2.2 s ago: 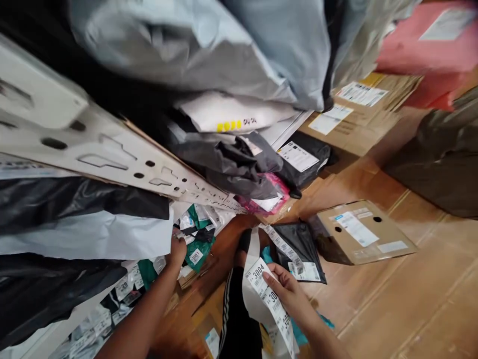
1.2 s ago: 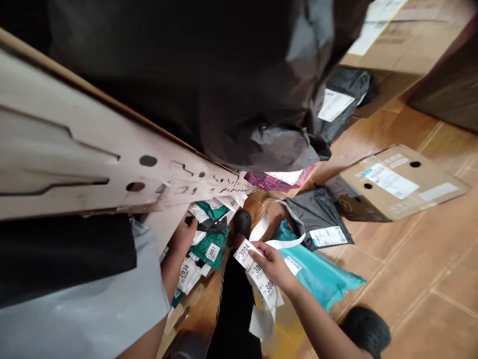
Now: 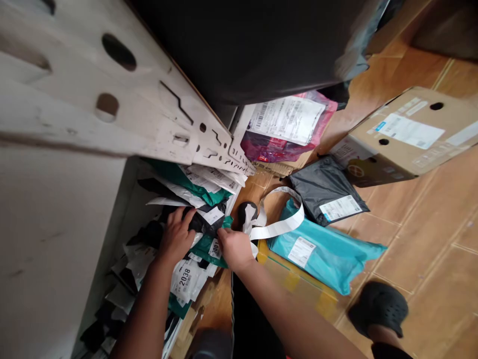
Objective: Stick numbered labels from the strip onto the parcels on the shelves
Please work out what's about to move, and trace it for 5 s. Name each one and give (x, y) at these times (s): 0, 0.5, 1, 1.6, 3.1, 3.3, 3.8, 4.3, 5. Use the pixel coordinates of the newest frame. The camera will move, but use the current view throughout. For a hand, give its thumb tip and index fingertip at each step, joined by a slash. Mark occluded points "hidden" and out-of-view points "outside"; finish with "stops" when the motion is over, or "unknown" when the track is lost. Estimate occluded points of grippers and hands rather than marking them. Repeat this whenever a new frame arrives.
long white strip of numbered labels: (276, 228) (277, 230) (250, 261) (240, 262) (245, 260) (248, 264) (245, 260) (219, 252) (219, 254)
white label numbered 3004: hidden hidden (226, 237) (221, 236) (223, 229) (217, 219) stops
white label numbered 3008: hidden hidden (240, 247) (232, 247) (233, 243) (241, 245) (229, 243) (206, 237) (206, 237)
left hand: (190, 226)/(195, 209) (206, 219)/(193, 203) (204, 222)/(192, 203) (205, 221)/(199, 210) (216, 221)/(213, 224) (215, 220)/(204, 220) (200, 226)/(205, 227) (200, 228)/(200, 225) (200, 226)/(196, 225)
right hand: (222, 238)/(219, 239) (226, 242)/(225, 239) (228, 233)/(231, 235) (225, 227)/(226, 232) (230, 224)/(241, 235) (243, 231)/(254, 247) (234, 231)/(233, 234) (207, 225)/(208, 230) (208, 232)/(208, 231)

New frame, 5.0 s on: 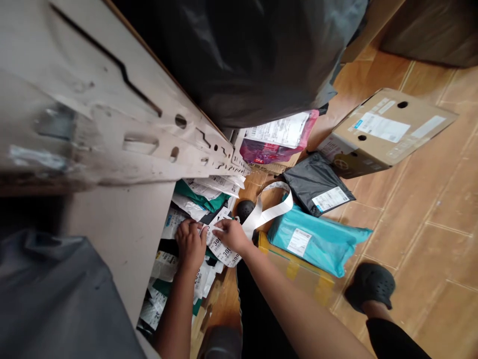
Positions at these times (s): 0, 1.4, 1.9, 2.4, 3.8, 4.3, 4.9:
long white strip of numbered labels: (226, 251) (240, 247) (224, 250) (220, 249) (218, 251) (217, 251) (224, 257)
white label numbered 3008: (211, 237) (227, 228) (205, 228) (202, 228) (202, 229) (201, 232) (207, 233)
white label numbered 3009: hidden (236, 241) (214, 241) (209, 237) (208, 241) (209, 241) (217, 247)
left hand: (205, 227)/(200, 227) (193, 218)/(195, 210) (192, 219)/(196, 213) (198, 216)/(197, 213) (198, 222)/(198, 223) (202, 223)/(200, 225) (203, 222)/(200, 225)
right hand: (213, 232)/(213, 231) (231, 222)/(235, 227) (207, 221)/(207, 224) (205, 219)/(211, 224) (203, 222)/(207, 226) (205, 222)/(214, 231) (216, 228)/(231, 240)

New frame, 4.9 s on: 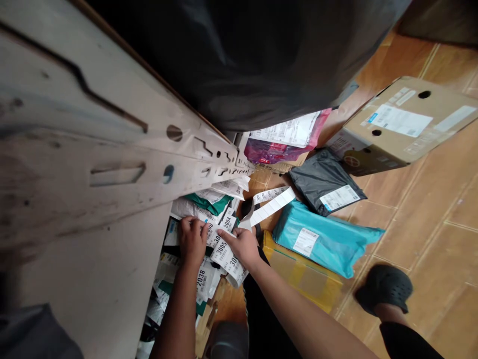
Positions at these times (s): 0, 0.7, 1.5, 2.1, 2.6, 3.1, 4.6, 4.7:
long white strip of numbered labels: (229, 259) (272, 267) (241, 243) (231, 225) (231, 226) (224, 226) (252, 215) (247, 215)
white label numbered 3009: (221, 249) (254, 244) (226, 220) (223, 210) (224, 210) (213, 211) hidden hidden
white label numbered 3010: hidden (270, 261) (238, 240) (229, 223) (231, 224) (221, 225) (244, 207) (238, 207)
left hand: (207, 224)/(204, 226) (214, 232)/(207, 222) (211, 218)/(218, 219) (208, 210)/(215, 188) (215, 205)/(217, 205) (214, 210)/(212, 208) (217, 197)/(224, 200) (216, 198)/(224, 199)
right hand: (220, 230)/(235, 243) (265, 239)/(274, 253) (234, 217)/(235, 221) (230, 210)/(231, 212) (229, 209)/(226, 210) (220, 208)/(224, 218) (246, 205)/(242, 204) (240, 203)/(237, 205)

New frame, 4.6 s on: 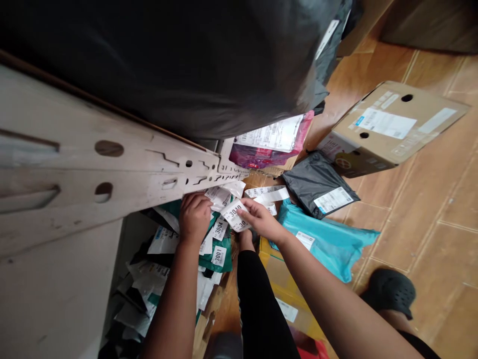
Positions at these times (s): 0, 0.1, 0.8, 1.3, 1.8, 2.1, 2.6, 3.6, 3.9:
long white strip of numbered labels: (242, 220) (238, 221) (234, 214) (255, 228) (251, 210) (234, 212) (230, 214) (235, 218) (236, 222)
white label numbered 3010: (234, 212) (229, 213) (222, 204) (221, 201) hidden hidden hidden hidden hidden
white label numbered 3011: hidden hidden hidden (251, 219) (245, 211) (229, 209) (224, 209) stops
left hand: (208, 202)/(215, 206) (207, 203)/(215, 205) (217, 200)/(213, 200) (215, 198)/(210, 190) (213, 204)/(224, 199) (220, 197)/(222, 202) (221, 199)/(219, 203) stops
right hand: (236, 210)/(233, 209) (231, 209)/(228, 210) (224, 202)/(234, 209) (253, 218)/(254, 224) (249, 211)/(247, 207) (230, 203)/(230, 207) (226, 201)/(231, 209) (234, 205)/(239, 215) (236, 206)/(244, 218)

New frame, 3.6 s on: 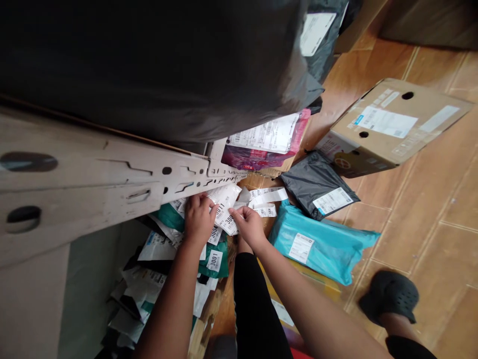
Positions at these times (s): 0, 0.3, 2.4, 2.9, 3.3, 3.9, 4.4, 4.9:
long white strip of numbered labels: (231, 222) (231, 226) hidden hidden hidden (461, 231) (434, 221) (423, 220)
white label numbered 3001: hidden hidden hidden hidden hidden (433, 211) (414, 207) (401, 207)
white label numbered 3002: hidden hidden hidden hidden hidden (461, 229) (437, 220) (424, 219)

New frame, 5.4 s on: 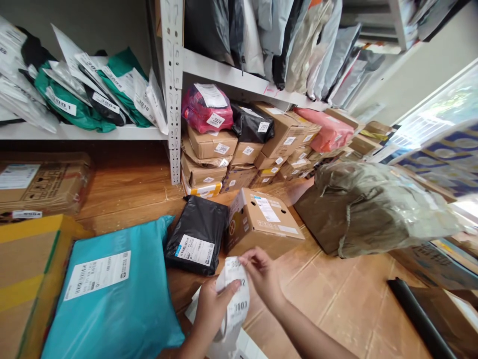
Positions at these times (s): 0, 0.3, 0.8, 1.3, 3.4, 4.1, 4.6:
long white strip of numbered labels: (235, 304) (242, 308) (222, 317) (216, 326) outside outside outside
white label numbered 3001: (234, 265) (265, 212) (264, 219) stops
white label numbered 3002: (237, 284) (247, 292) (216, 287) (212, 291) (214, 261) (211, 263) (210, 263)
white label numbered 3003: (238, 307) (247, 310) (222, 307) (215, 313) outside outside outside
left hand: (238, 280)/(236, 283) (240, 293)/(245, 300) (223, 287)/(224, 286) (209, 289)/(212, 288) outside outside outside
right hand: (242, 252)/(245, 257) (258, 211)/(267, 210) (221, 284)/(223, 280) (211, 285)/(214, 285) (210, 254)/(215, 262) (208, 270)/(211, 266) outside

